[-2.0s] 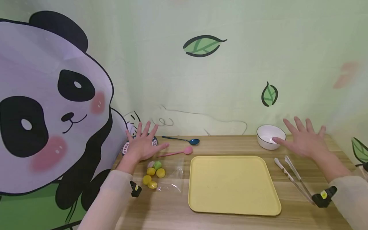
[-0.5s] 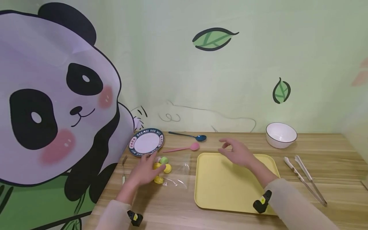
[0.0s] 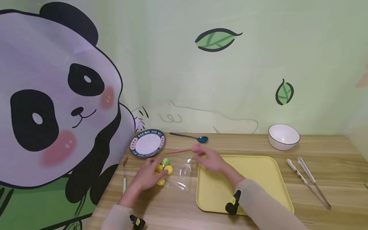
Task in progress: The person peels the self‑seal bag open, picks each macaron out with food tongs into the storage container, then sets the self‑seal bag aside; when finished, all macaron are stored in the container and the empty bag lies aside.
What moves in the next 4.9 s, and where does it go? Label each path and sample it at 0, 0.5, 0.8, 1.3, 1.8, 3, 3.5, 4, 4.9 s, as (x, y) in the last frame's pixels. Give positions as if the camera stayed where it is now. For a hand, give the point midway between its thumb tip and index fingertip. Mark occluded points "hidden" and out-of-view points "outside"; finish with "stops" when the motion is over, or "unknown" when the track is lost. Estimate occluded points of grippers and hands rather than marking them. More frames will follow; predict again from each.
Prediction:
right hand: (191, 151) (184, 153) (183, 154) (183, 153) (181, 153) (184, 155) (187, 153) (181, 153) (182, 155)

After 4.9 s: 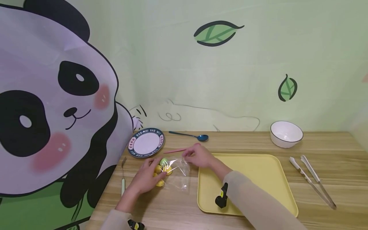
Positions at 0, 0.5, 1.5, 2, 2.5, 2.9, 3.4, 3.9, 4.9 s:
right hand: (182, 155) (182, 155) (184, 156) (190, 155) (185, 158) (191, 155) (185, 158) (190, 155) (182, 159)

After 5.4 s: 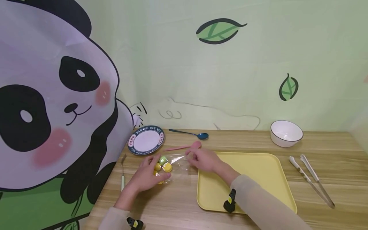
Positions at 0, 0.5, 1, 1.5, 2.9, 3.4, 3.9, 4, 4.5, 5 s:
right hand: (185, 154) (186, 154) (189, 156) (186, 157) (189, 163) (185, 168) (189, 171) (186, 171) (186, 170) (190, 177)

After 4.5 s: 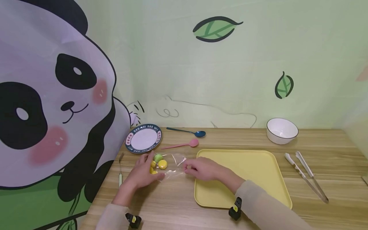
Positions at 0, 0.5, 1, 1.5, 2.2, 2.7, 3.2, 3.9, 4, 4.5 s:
white-tipped food tongs: (306, 174) (306, 174) (306, 174) (306, 174) (306, 174) (306, 174) (306, 174) (307, 172) (307, 172) (307, 165)
right hand: (184, 168) (188, 174) (185, 177) (185, 160) (186, 163) (190, 159) (238, 152) (298, 173) (297, 173) (301, 166)

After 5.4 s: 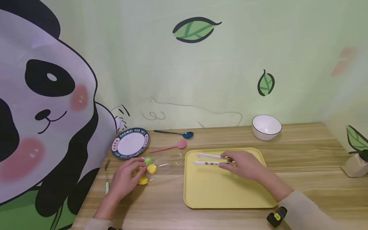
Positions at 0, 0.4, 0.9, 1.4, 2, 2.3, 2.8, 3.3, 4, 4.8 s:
white-tipped food tongs: (220, 160) (196, 164) (177, 165) (171, 166) (190, 163) (211, 160) (256, 162) (274, 165) (277, 164) (203, 161)
yellow macaron: (152, 169) (152, 169) (152, 169) (152, 168) (167, 165) (187, 161) (232, 157) (250, 160) stops
right hand: (215, 158) (192, 162) (174, 161) (172, 163) (188, 161) (208, 158) (250, 161) (269, 163) (272, 163) (201, 159)

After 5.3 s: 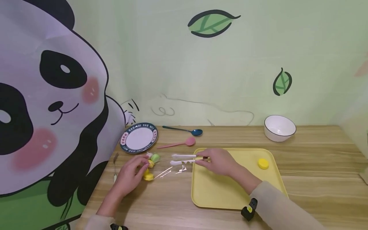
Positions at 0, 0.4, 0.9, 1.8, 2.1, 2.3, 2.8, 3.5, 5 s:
white-tipped food tongs: (196, 159) (197, 163) (186, 161) (205, 156) (203, 157) (203, 156) (197, 162) (176, 159) (177, 163)
right hand: (194, 156) (194, 160) (184, 157) (200, 154) (200, 155) (199, 154) (194, 159) (175, 158) (175, 160)

